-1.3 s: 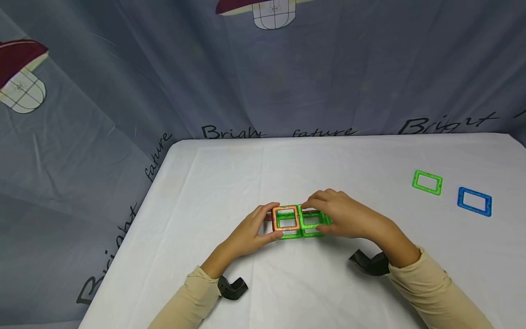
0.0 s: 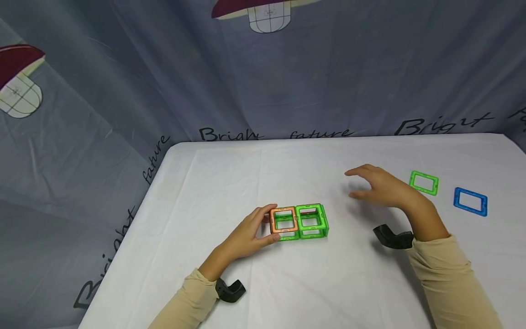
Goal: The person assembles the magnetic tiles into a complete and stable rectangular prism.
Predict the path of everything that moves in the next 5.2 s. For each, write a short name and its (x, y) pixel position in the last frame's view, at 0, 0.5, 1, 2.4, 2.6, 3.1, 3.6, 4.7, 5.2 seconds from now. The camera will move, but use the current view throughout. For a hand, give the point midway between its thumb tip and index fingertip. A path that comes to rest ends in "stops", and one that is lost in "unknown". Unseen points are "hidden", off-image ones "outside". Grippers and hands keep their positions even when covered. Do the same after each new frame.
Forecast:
green square magnetic tile: (424, 183) (409, 187) (398, 189) (285, 244) (285, 242) (283, 238) stops
blue square magnetic tile: (470, 201) (470, 201) (470, 201) (470, 201) (470, 201) (470, 201) (470, 201) (470, 201) (424, 205)

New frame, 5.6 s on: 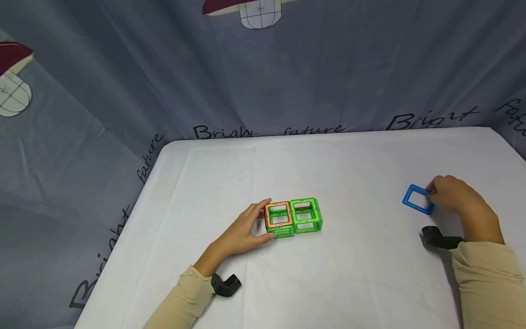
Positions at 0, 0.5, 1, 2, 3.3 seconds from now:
blue square magnetic tile: (385, 199) (355, 202) (317, 232) (307, 230) (309, 228)

